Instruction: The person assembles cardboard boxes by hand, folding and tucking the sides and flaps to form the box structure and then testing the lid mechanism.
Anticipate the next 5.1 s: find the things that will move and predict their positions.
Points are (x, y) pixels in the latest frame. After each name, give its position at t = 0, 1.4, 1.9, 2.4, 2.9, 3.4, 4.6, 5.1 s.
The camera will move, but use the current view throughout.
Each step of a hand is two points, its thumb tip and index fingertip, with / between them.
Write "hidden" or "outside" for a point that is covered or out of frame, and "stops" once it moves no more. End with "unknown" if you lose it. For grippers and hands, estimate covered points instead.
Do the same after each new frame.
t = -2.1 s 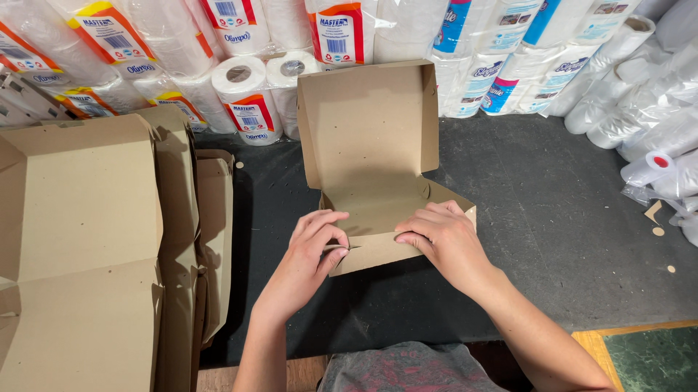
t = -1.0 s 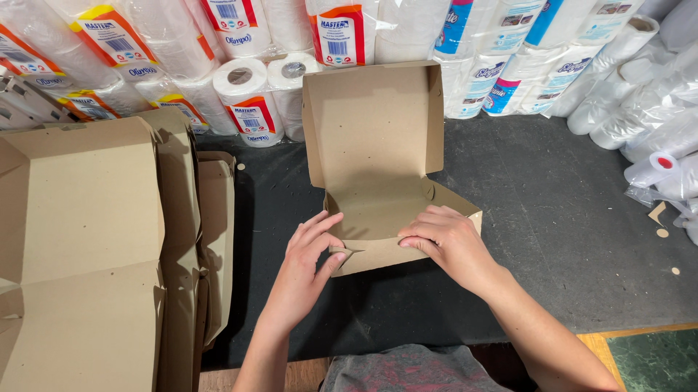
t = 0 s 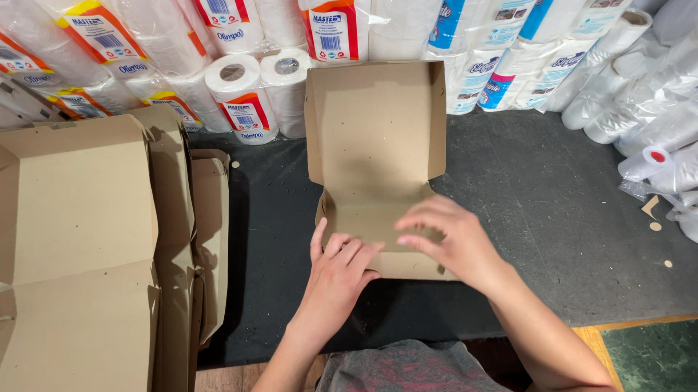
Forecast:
brown cardboard clamshell box: (378, 185) (407, 190) (403, 189) (401, 186) (400, 188) (404, 190) (433, 190) (408, 171)
left hand: (376, 272)/(381, 248) (399, 243)/(403, 241) (407, 243)/(400, 244) (392, 241)/(391, 242) (398, 244)/(396, 244) (397, 248)/(390, 251) (417, 128)/(416, 109) (356, 161)/(326, 133)
right hand: (399, 247)/(395, 231) (478, 223)/(483, 213) (414, 258)/(411, 250) (411, 252)/(404, 255) (412, 256)/(410, 263) (447, 250)/(484, 232) (516, 207)/(539, 182) (403, 265)/(405, 215)

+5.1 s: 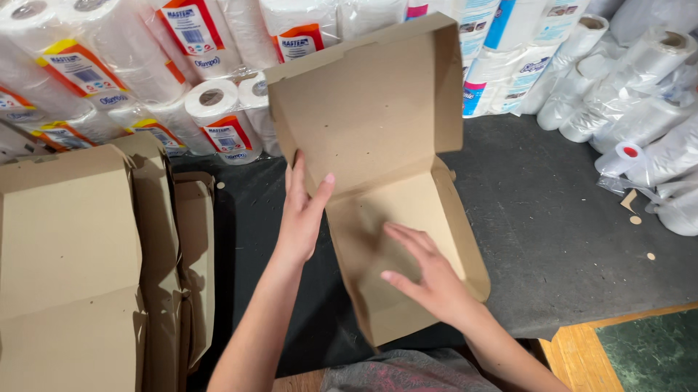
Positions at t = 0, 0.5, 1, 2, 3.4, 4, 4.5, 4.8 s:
brown cardboard clamshell box: (382, 183) (325, 199) (325, 204) (329, 207) (416, 205) (418, 206) (400, 205) (395, 193)
left hand: (329, 178)/(301, 152) (325, 267)/(303, 250) (331, 259)/(331, 257) (331, 257)/(328, 258) (316, 267)/(319, 266) (293, 275)/(300, 278) (270, 241)/(283, 215) (255, 214)/(275, 193)
right hand: (382, 276)/(383, 227) (367, 259)/(362, 259) (369, 255)/(365, 260) (383, 244)/(381, 248) (372, 254)/(367, 260) (368, 269)/(366, 267) (382, 153)/(380, 130) (380, 120)/(387, 118)

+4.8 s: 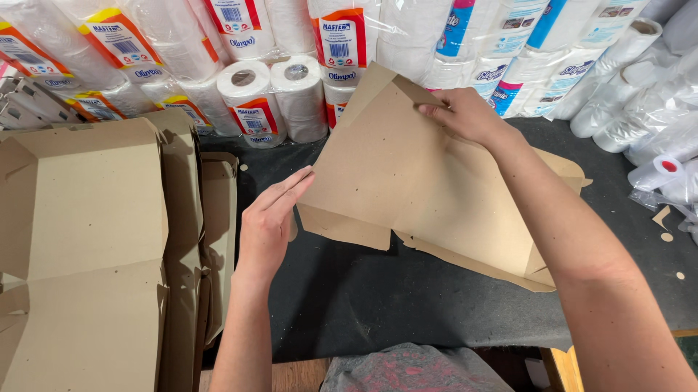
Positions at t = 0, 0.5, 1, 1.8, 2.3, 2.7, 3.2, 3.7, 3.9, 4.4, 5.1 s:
brown cardboard clamshell box: (425, 185) (474, 128) (422, 164) (361, 207) (369, 210) (370, 210) (371, 211) (372, 212) (374, 212) (402, 213) (397, 218)
left hand: (293, 193)/(315, 173) (422, 250)/(424, 237) (339, 152)/(352, 142) (432, 277)/(454, 249) (442, 266)/(443, 265) (438, 263)/(444, 267) (483, 261)/(474, 263) (481, 264)/(473, 266) (491, 292)/(485, 284) (303, 230)/(288, 213) (364, 208)/(331, 167)
right hand: (419, 109)/(424, 108) (542, 9)/(572, 35) unknown

